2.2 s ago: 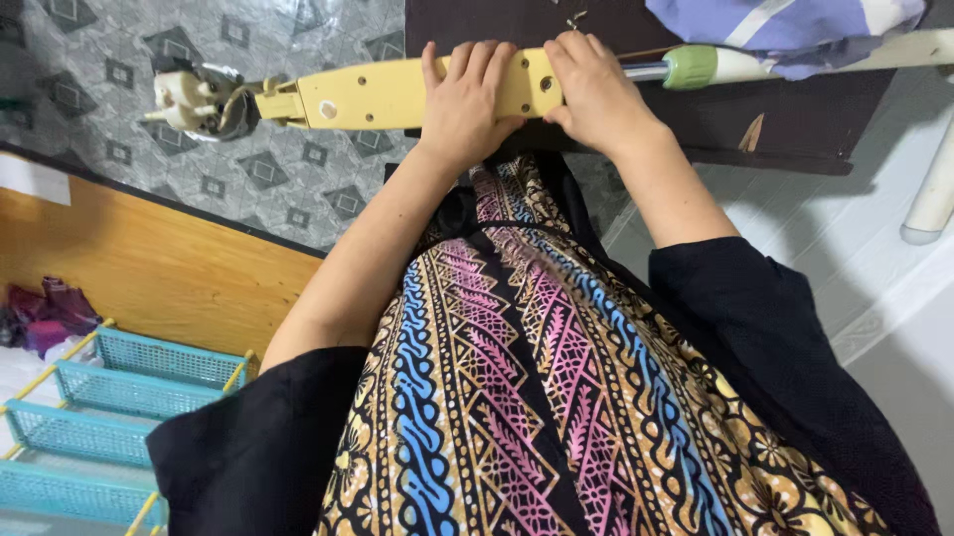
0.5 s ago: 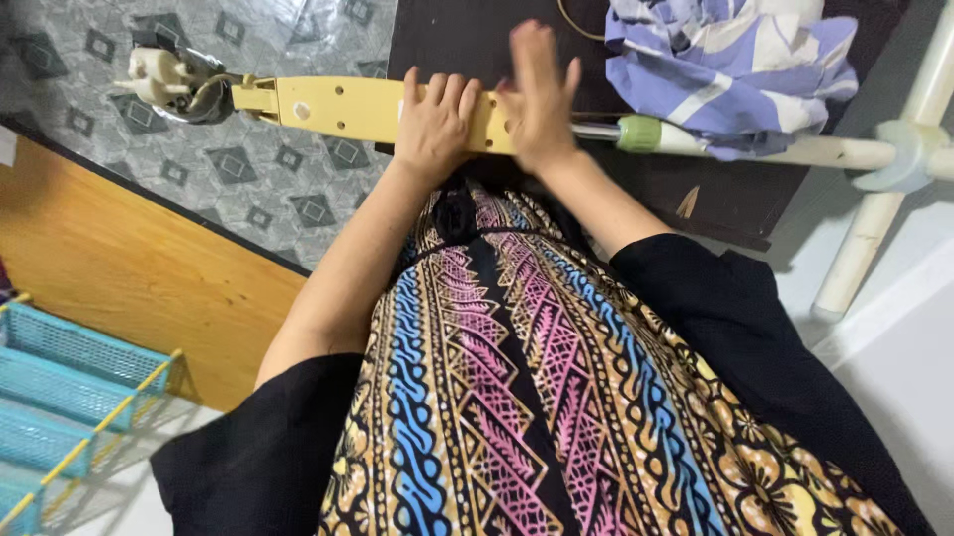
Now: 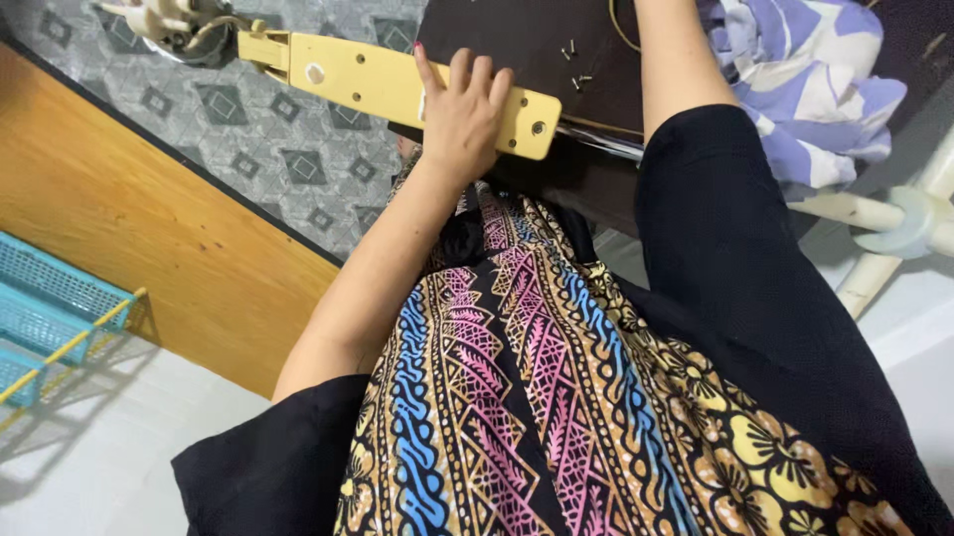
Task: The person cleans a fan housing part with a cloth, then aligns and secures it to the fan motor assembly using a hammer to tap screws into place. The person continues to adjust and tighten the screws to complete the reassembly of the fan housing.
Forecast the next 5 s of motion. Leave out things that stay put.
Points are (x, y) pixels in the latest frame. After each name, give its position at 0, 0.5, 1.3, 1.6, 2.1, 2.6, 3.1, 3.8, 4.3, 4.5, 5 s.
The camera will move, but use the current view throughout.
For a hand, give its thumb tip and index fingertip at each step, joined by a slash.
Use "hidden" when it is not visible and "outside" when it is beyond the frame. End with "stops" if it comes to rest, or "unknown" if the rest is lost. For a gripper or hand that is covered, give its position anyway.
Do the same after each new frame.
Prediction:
T-handle screwdriver with dark socket handle: hidden hidden (561, 177) (519, 182) (511, 148) (576, 112) (640, 137) (577, 75) (521, 90) (498, 91) (522, 91)
fan stand with yellow housing and motor: (417, 89) (413, 87) (395, 111) (390, 113) (396, 113) (408, 114) (413, 104) (413, 104) (398, 110) stops
left hand: (484, 121)/(502, 66) (522, 154)/(497, 73) (504, 150)/(519, 84) (501, 151)/(514, 85) (495, 145)/(516, 93) (514, 153)/(527, 89) (524, 129)/(526, 111) (509, 141)/(509, 132) (511, 148)/(510, 91) (510, 150)/(501, 97) (518, 150)/(507, 96)

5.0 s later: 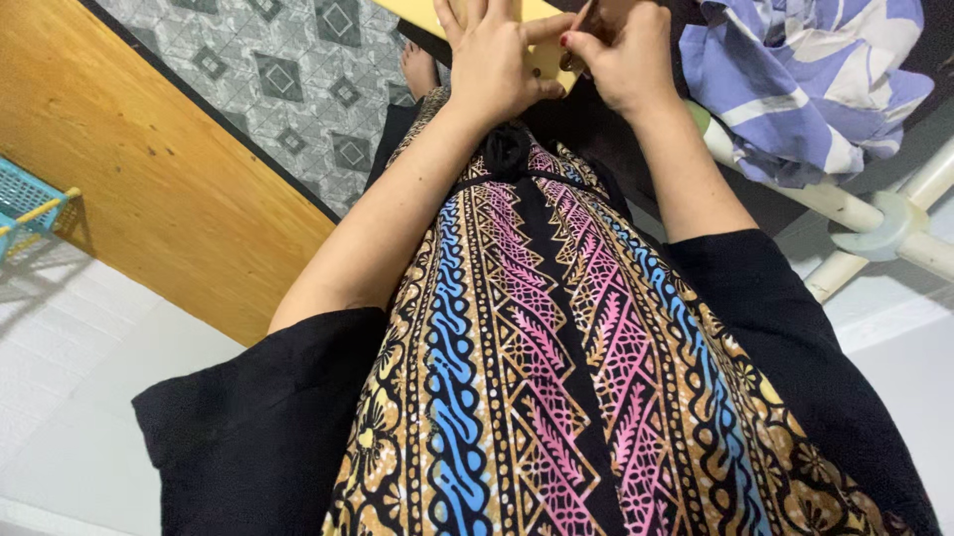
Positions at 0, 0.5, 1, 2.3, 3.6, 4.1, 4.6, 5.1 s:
T-handle screwdriver with dark socket handle: (581, 19) (543, 25) (504, 49) (640, 103) (628, 83) (642, 89) (687, 65) (622, 88)
fan stand with yellow housing and motor: (440, 15) (443, 21) (444, 24) (442, 18) (456, 24) (486, 24) (486, 24) (482, 15)
left hand: (560, 92)/(564, 21) (555, 90)/(535, 23) (563, 83)/(535, 29) (557, 87)/(566, 15) (532, 63)/(571, 12) (580, 135)/(624, 17) (651, 91)/(639, 55) (544, 102)/(595, 4)
right hand: (569, 38)/(580, 31) (556, 58)/(565, 45) (559, 81)/(547, 48) (585, 71)/(585, 71) (579, 73)/(586, 73) (595, 72)/(600, 81) (671, 123)/(684, 52) (649, 116)/(660, 105)

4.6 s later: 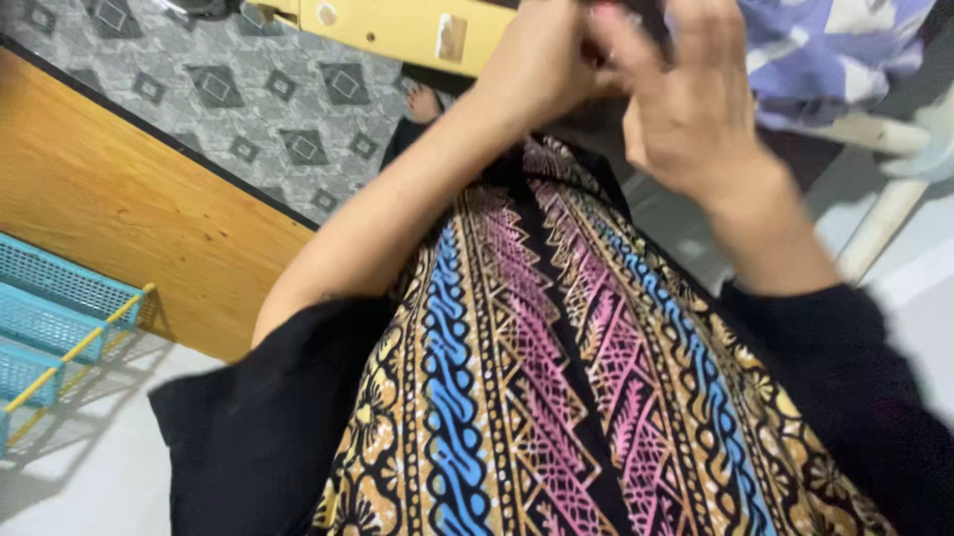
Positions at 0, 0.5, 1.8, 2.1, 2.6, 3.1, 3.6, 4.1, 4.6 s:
T-handle screwdriver with dark socket handle: (634, 30) (588, 73) (580, 80) (583, 105) (621, 92) (610, 79) (621, 69) (599, 86) (590, 73)
left hand: (612, 67)/(593, 38) (523, 106)/(547, 9) (526, 99)/(550, 24) (524, 87)/(552, 26) (527, 85)/(555, 22) (574, 58)/(571, 49) (620, 106)/(622, 93) (598, 117)/(587, 104) (537, 85)/(554, 8)
right hand: (629, 82)/(614, 8) (620, 92)/(628, 81) (601, 110)/(602, 89) (599, 114)/(607, 104) (598, 86)/(611, 100) outside/(627, 22) outside/(626, 3) (618, 85)/(617, 73) (623, 107)/(636, 97)

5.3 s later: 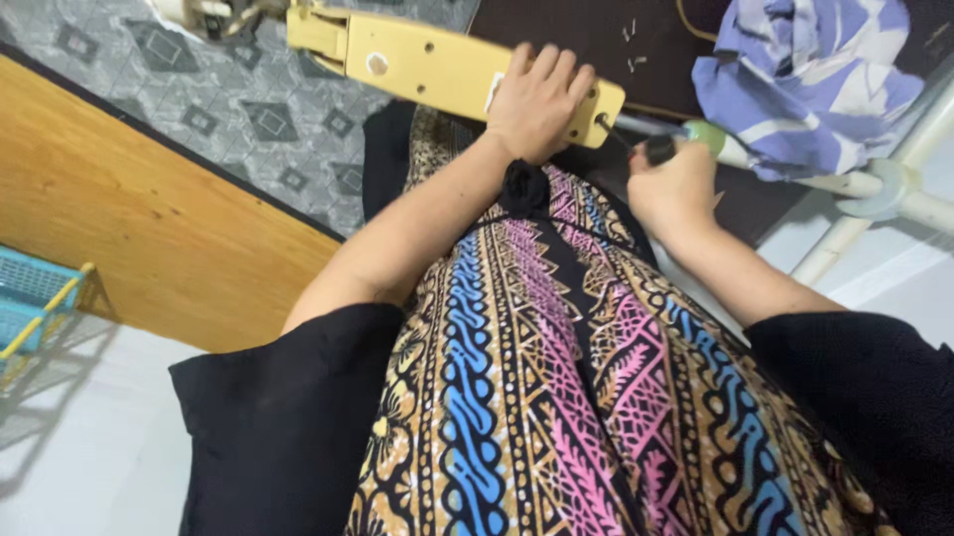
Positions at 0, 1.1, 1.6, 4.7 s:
T-handle screwdriver with dark socket handle: (654, 150) (631, 155) (589, 96) (579, 65)
fan stand with yellow housing and motor: (484, 86) (488, 83) (473, 53) (545, 65)
left hand: (562, 119)/(585, 62) (584, 86)/(592, 71) (565, 108)/(573, 95) (546, 87)/(536, 51)
right hand: (635, 152)/(638, 151) (648, 159)/(640, 145) (580, 139)/(590, 140) (599, 84)/(603, 75)

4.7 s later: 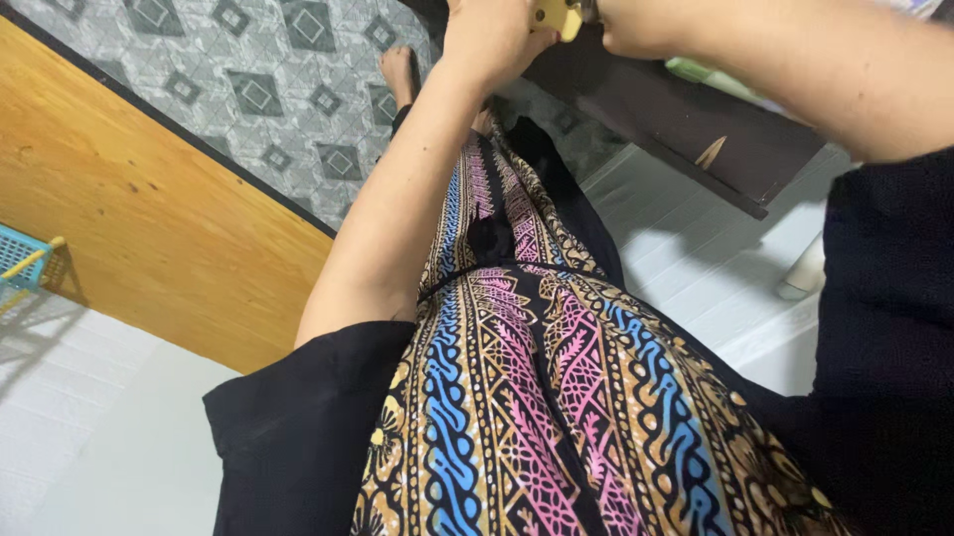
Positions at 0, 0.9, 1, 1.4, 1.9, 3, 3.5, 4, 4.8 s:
T-handle screwdriver with dark socket handle: (589, 10) (718, 148) (714, 137) (625, 59) (606, 52) hidden (863, 39) (805, 92) (753, 108)
purple and white cloth: (845, 106) (845, 106) (845, 106) (845, 106) (845, 106) hidden outside stops
fan stand with yellow housing and motor: (549, 15) (506, 91) (532, 106) (524, 125) (525, 111) (533, 107) (512, 98) stops
left hand: (551, 40)/outside (581, 106)/(608, 34) (583, 118)/(614, 39) (531, 98)/(581, 30) (514, 100)/(559, 34) (530, 108)/(574, 37) outside outside outside
right hand: (611, 33)/(615, 21) (673, 114)/(666, 99) (700, 123)/(695, 99) (613, 110)/(619, 86) (601, 106)/(607, 88) unknown

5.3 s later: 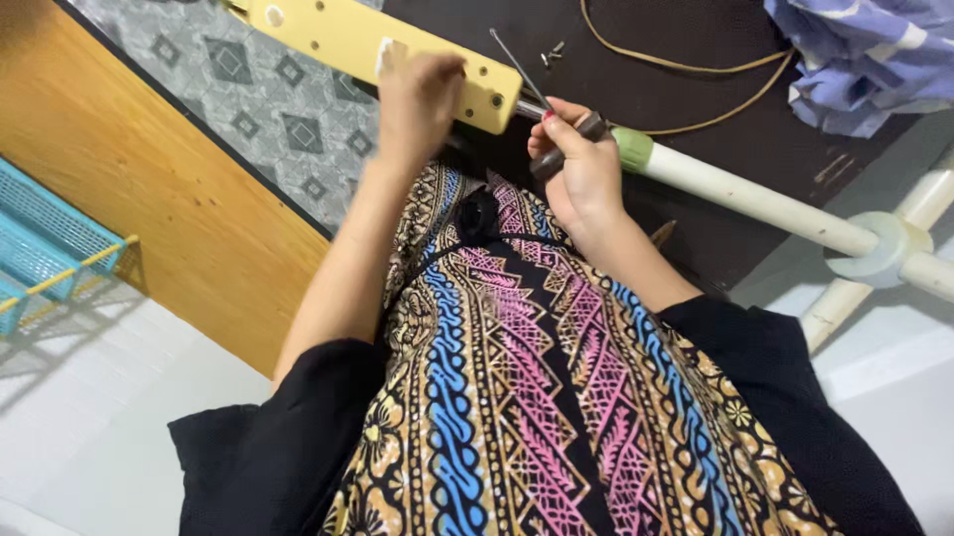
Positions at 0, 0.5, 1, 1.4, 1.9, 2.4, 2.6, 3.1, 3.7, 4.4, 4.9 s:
T-handle screwdriver with dark socket handle: (566, 140) (558, 136) (585, 129) (572, 122) (554, 111) (590, 117) (557, 124) (540, 128) (535, 122) (571, 116) outside
fan stand with yellow housing and motor: (380, 54) (380, 54) (380, 54) (380, 54) (380, 54) (380, 54) (380, 54) (434, 84) (428, 90) (443, 82) (443, 82)
small metal screw: hidden hidden hidden hidden (508, 29) (488, 75) (513, 93) (502, 92) (500, 92) hidden hidden
left hand: (461, 75)/(463, 64) (524, 94)/(528, 84) (495, 40)/(494, 27) (499, 47)/(506, 20) (510, 33)/(497, 23) (503, 67)/(501, 61) (504, 101)/(511, 81) (497, 91)/(500, 81) (497, 91)/(496, 85) (404, 84)/(416, 85) (407, 90)/(355, 66)
right hand: (552, 122)/(552, 108) (547, 126)/(554, 104) (567, 124)/(583, 102) (555, 118)/(571, 100) (553, 126)/(559, 115) (570, 114)/(580, 112) (543, 128)/(559, 123) (517, 159)/(554, 78) (520, 156)/(540, 105) (541, 123)/(576, 55) outside

